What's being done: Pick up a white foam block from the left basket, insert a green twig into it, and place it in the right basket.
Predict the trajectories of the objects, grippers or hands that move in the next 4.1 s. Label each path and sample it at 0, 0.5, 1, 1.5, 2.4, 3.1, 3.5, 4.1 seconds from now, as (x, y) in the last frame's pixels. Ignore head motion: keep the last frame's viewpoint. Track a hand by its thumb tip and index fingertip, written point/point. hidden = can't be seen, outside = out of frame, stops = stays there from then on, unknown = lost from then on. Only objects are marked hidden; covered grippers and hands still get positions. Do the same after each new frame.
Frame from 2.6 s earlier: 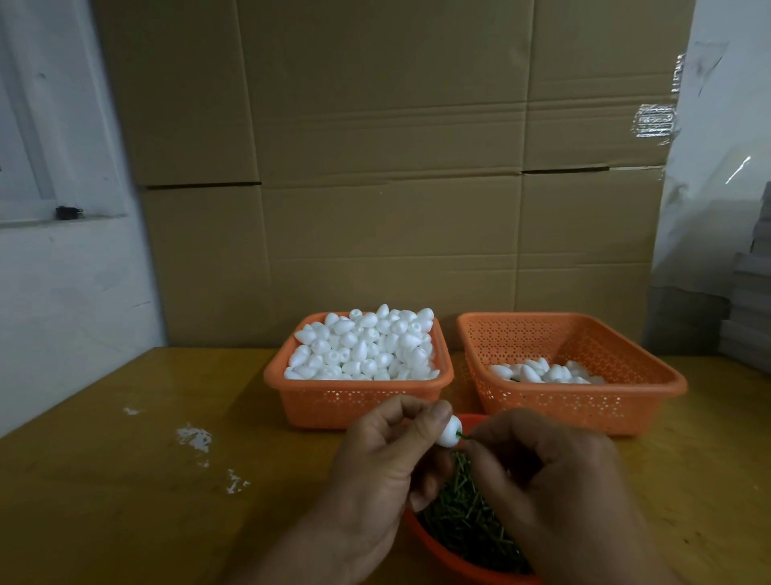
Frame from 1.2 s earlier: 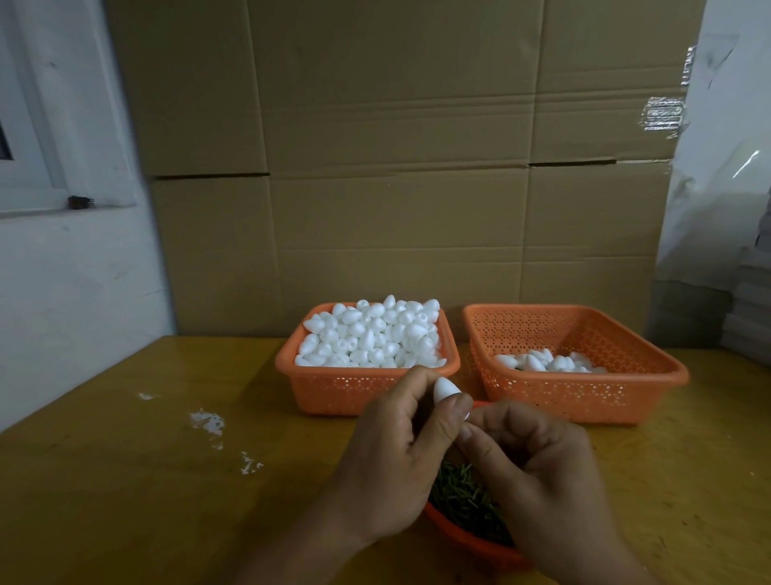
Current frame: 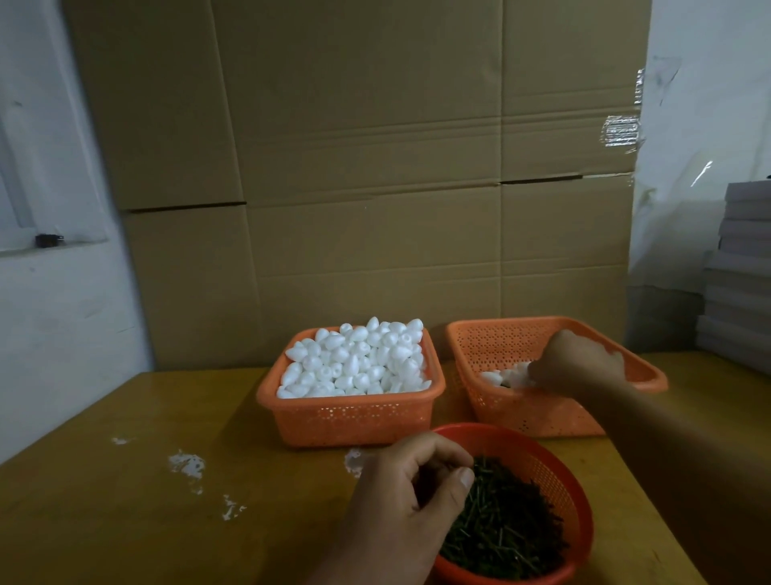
white foam block: hidden hidden hidden (422, 371) (416, 371) (442, 432) (439, 423) (426, 424)
left hand: (473, 477)/(478, 462) (465, 466)/(472, 461) (388, 373)/(399, 366) (414, 362)/(412, 352) (415, 382)/(430, 362) (459, 458)/(460, 413) (442, 426)/(457, 421) (415, 412)/(440, 399)
right hand: (515, 370)/(545, 371) (500, 373)/(493, 390) (474, 439)/(456, 426) (457, 466)/(444, 448) (453, 471)/(442, 454) (444, 523)/(450, 503) (468, 510)/(469, 510) (470, 515)/(467, 518)

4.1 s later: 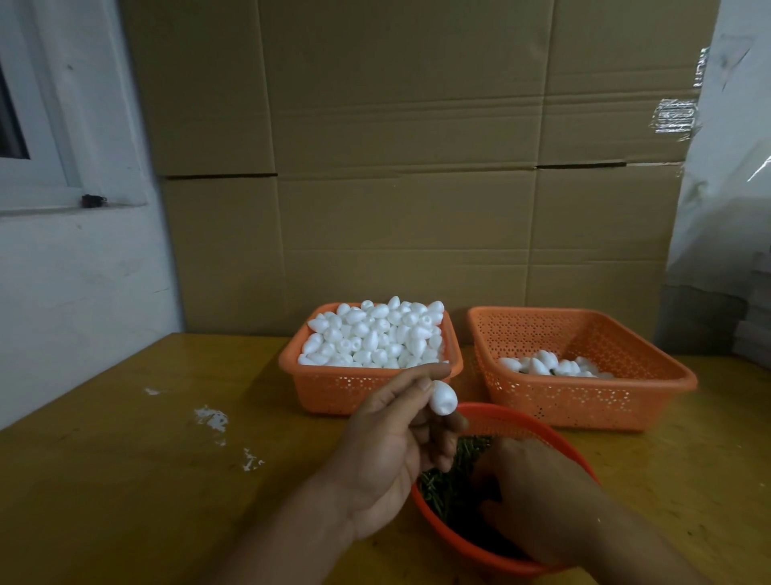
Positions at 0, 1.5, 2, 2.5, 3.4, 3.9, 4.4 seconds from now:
white foam block: (442, 398) (443, 405) (452, 412) (452, 394) (447, 393) (497, 347) (540, 346)
left hand: (432, 385)/(458, 376) (440, 383)/(458, 409) (454, 397)/(457, 409) (462, 403)/(469, 404) (460, 398)/(469, 412) (477, 418)/(473, 390) (486, 441)/(481, 431)
right hand: (479, 490)/(475, 494) (468, 419)/(459, 421) (462, 425)/(461, 409) (459, 424)/(460, 432) (452, 423)/(448, 425) (505, 364)/(503, 373) (525, 348)/(566, 366)

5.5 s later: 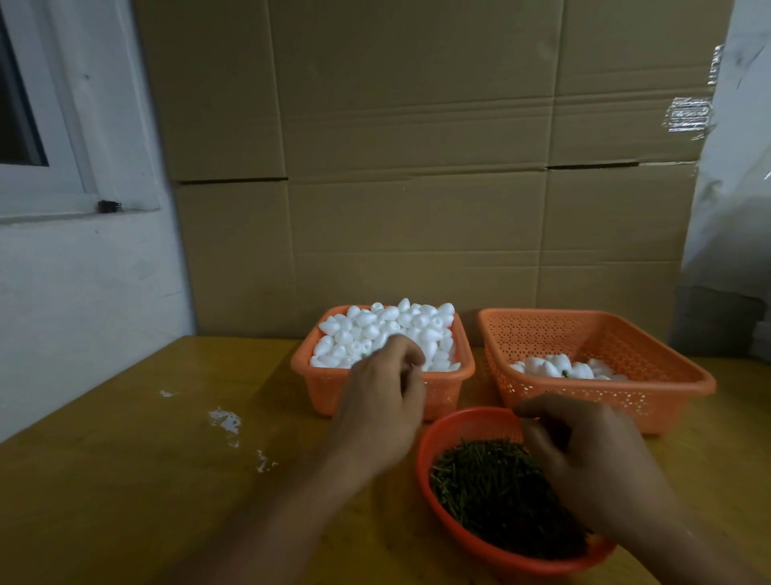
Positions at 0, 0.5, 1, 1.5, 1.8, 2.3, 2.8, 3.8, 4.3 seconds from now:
white foam block: hidden hidden hidden hidden hidden (436, 380) (458, 392) (450, 397) (449, 404)
green twig: hidden hidden hidden hidden hidden hidden hidden (486, 428) (478, 407)
left hand: (415, 366)/(424, 367) (382, 331)/(377, 329) (387, 341)/(377, 319) (384, 333)/(382, 324) (397, 322)/(399, 310) (429, 374)/(449, 368) (466, 408)/(471, 384) (447, 390)/(458, 402) (444, 384)/(459, 407)
right hand: (521, 425)/(504, 409) (513, 427)/(499, 422) (510, 433)/(498, 427) (511, 431)/(500, 430) (511, 432)/(499, 428) (498, 469)/(486, 457) (475, 510)/(485, 490) (493, 434)/(495, 433) (502, 426)/(487, 410)

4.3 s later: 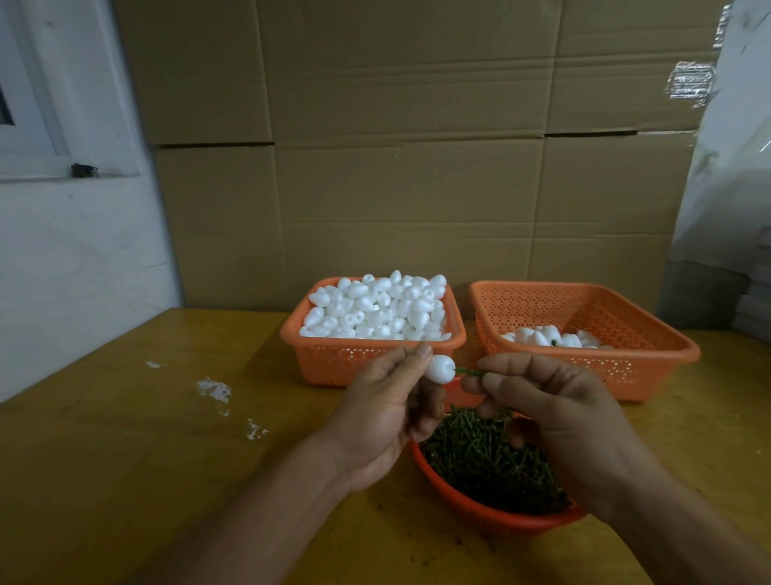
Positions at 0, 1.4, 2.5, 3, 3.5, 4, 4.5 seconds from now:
white foam block: (440, 369) (454, 367) (456, 362) (550, 312) (543, 326) stops
left hand: (435, 349)/(450, 372) (455, 366)/(468, 377) (451, 353)/(465, 391) (453, 367)/(469, 392) (460, 372)/(470, 400) (459, 376)/(457, 399) (414, 323)/(400, 336)
right hand: (492, 389)/(477, 375) (461, 395)/(463, 399) (463, 390)/(460, 399) (562, 321)/(566, 342) (544, 329)/(571, 342) (543, 337)/(517, 319) (513, 389)/(496, 381)

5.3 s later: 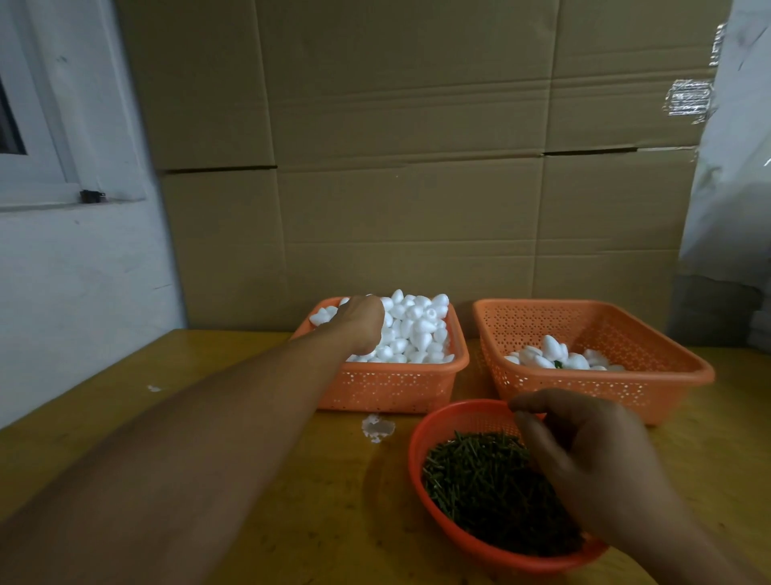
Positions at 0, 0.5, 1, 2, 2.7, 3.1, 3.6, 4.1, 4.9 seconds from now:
white foam block: hidden hidden (450, 385) (462, 397) (438, 405) (431, 406) (438, 412) (445, 424) (457, 398)
left hand: (371, 334)/(380, 335) (406, 305)/(395, 302) (458, 398)/(464, 372) (475, 405)/(476, 401) (431, 370)/(462, 407) (426, 363)/(448, 418) (434, 368)/(451, 420) (446, 375)/(456, 428) (467, 411)/(478, 409)
right hand: (517, 421)/(501, 414) (518, 420)/(503, 416) (507, 437)/(494, 424) (487, 487)/(493, 487) (477, 432)/(473, 424) (486, 442)/(464, 413) (476, 440)/(473, 425) (467, 441)/(475, 435) (465, 427)/(472, 430)

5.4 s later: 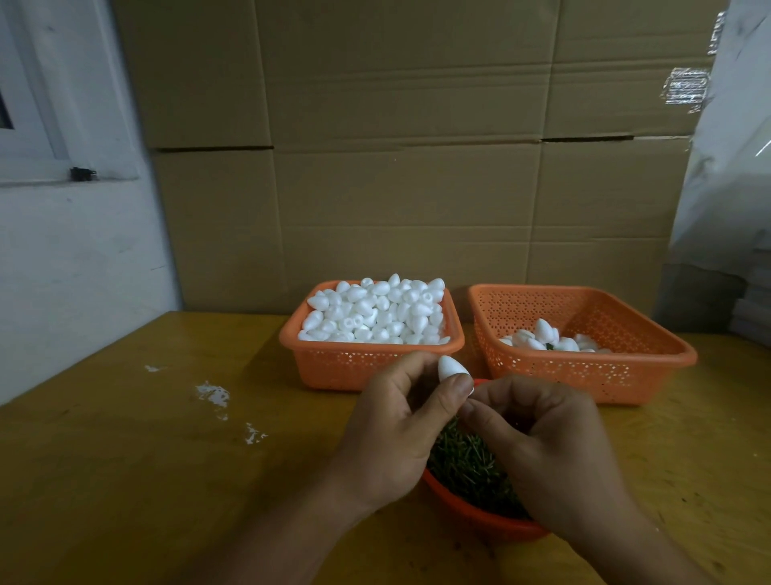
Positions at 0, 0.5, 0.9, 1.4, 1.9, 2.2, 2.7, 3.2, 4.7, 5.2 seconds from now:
white foam block: (454, 373) (467, 365) (547, 311) (562, 326) (564, 330) stops
white foam block: hidden hidden hidden hidden hidden hidden hidden hidden (429, 348) (451, 388)
left hand: (469, 375)/(475, 391) (477, 385)/(482, 367) (480, 418)/(483, 404) (485, 422)/(487, 407) (473, 411)/(477, 402) (421, 347)/(425, 342) (371, 316)/(377, 314) (389, 346)/(375, 296) (439, 350)/(440, 338) (461, 409)/(471, 373)
right hand: (457, 403)/(457, 405) (475, 395)/(469, 406) (555, 325)/(553, 342) (554, 330)/(582, 348) (552, 318)/(547, 337) (523, 351)/(513, 355) (515, 374)/(507, 370) (512, 380)/(507, 383) (493, 420)/(484, 413) (466, 484)/(475, 471)

